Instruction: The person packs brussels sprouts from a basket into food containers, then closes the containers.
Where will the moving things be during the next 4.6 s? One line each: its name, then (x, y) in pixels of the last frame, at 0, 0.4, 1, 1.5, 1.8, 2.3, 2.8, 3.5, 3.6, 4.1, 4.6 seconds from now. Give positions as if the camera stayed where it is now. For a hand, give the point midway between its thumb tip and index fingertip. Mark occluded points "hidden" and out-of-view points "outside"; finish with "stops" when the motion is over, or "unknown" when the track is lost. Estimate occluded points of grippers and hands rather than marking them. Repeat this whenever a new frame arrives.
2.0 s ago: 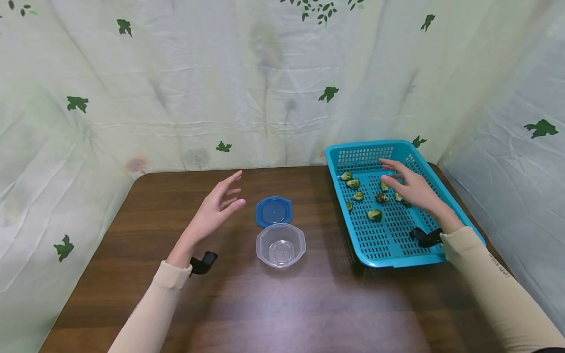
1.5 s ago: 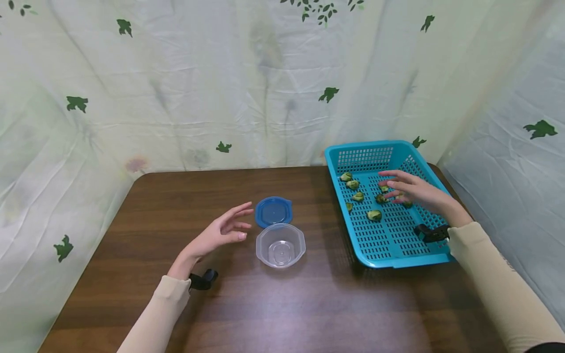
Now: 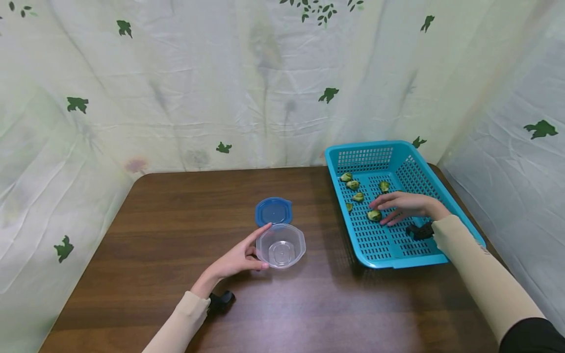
green brussels sprout: (374, 216) (374, 215) (371, 205) (369, 200) (364, 198) (348, 203) (324, 213) (296, 228) (294, 230) (282, 238) (279, 242)
right hand: (366, 207) (367, 209) (365, 201) (362, 196) (358, 194) (341, 197) (315, 208) (287, 224) (284, 225) (273, 234) (269, 239)

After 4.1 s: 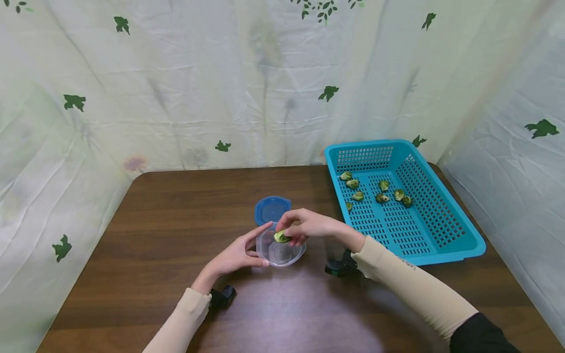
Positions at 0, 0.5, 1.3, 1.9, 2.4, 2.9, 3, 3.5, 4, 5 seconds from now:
green brussels sprout: (282, 237) (278, 241) (281, 254) stops
right hand: (272, 233) (269, 238) (272, 238) (283, 227) (296, 215) (313, 199) (317, 196) (337, 186) (345, 186) (344, 198)

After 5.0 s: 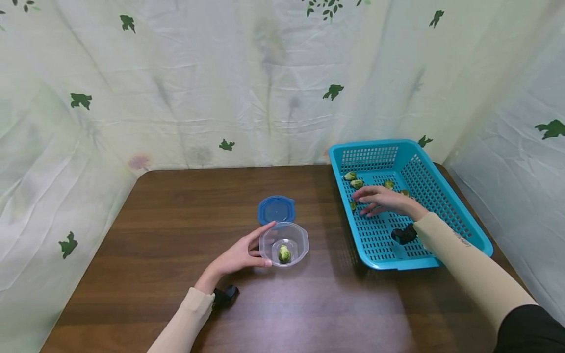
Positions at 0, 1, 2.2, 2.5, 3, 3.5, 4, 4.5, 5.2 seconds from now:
green brussels sprout: (353, 206) (356, 205) (360, 195) (355, 196) (339, 204) (322, 214) (308, 223) (298, 232) (293, 247)
right hand: (348, 198) (347, 200) (351, 190) (345, 192) (329, 201) (311, 210) (297, 218) (287, 229) (284, 239)

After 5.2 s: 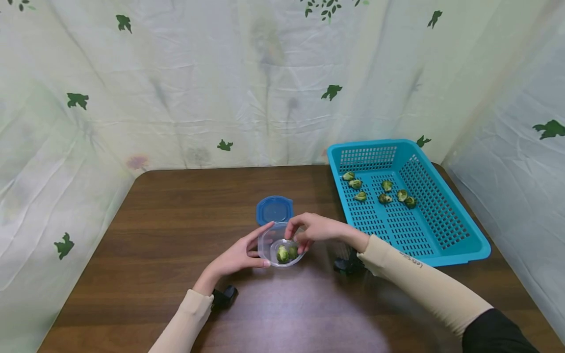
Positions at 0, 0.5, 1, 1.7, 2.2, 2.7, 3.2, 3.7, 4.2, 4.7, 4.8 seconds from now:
right hand: (283, 239) (289, 232) (303, 215) (333, 196) (348, 189) (357, 188) (359, 189) (358, 188) (355, 190) stops

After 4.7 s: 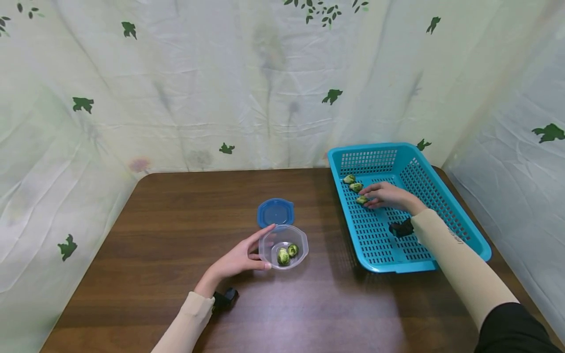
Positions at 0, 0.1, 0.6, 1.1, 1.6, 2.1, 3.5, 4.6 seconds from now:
green brussels sprout: (362, 200) (363, 199) (366, 195) (364, 194) (358, 194) (347, 198) (302, 229) (280, 243)
right hand: (354, 194) (355, 194) (358, 190) (357, 189) (351, 190) (339, 193) (293, 226) (283, 232)

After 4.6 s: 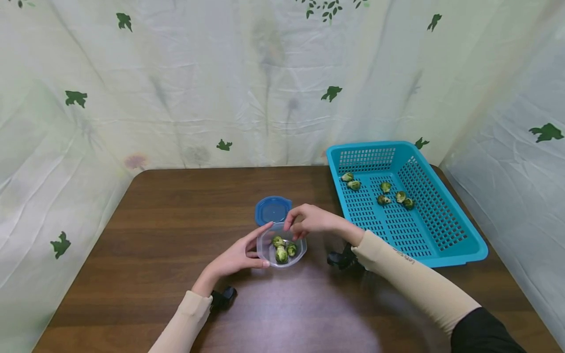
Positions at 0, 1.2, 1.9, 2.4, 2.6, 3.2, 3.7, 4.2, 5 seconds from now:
right hand: (281, 230) (312, 201) (345, 190) (363, 186) (369, 186) (376, 189) (376, 193) (376, 194) (369, 189)

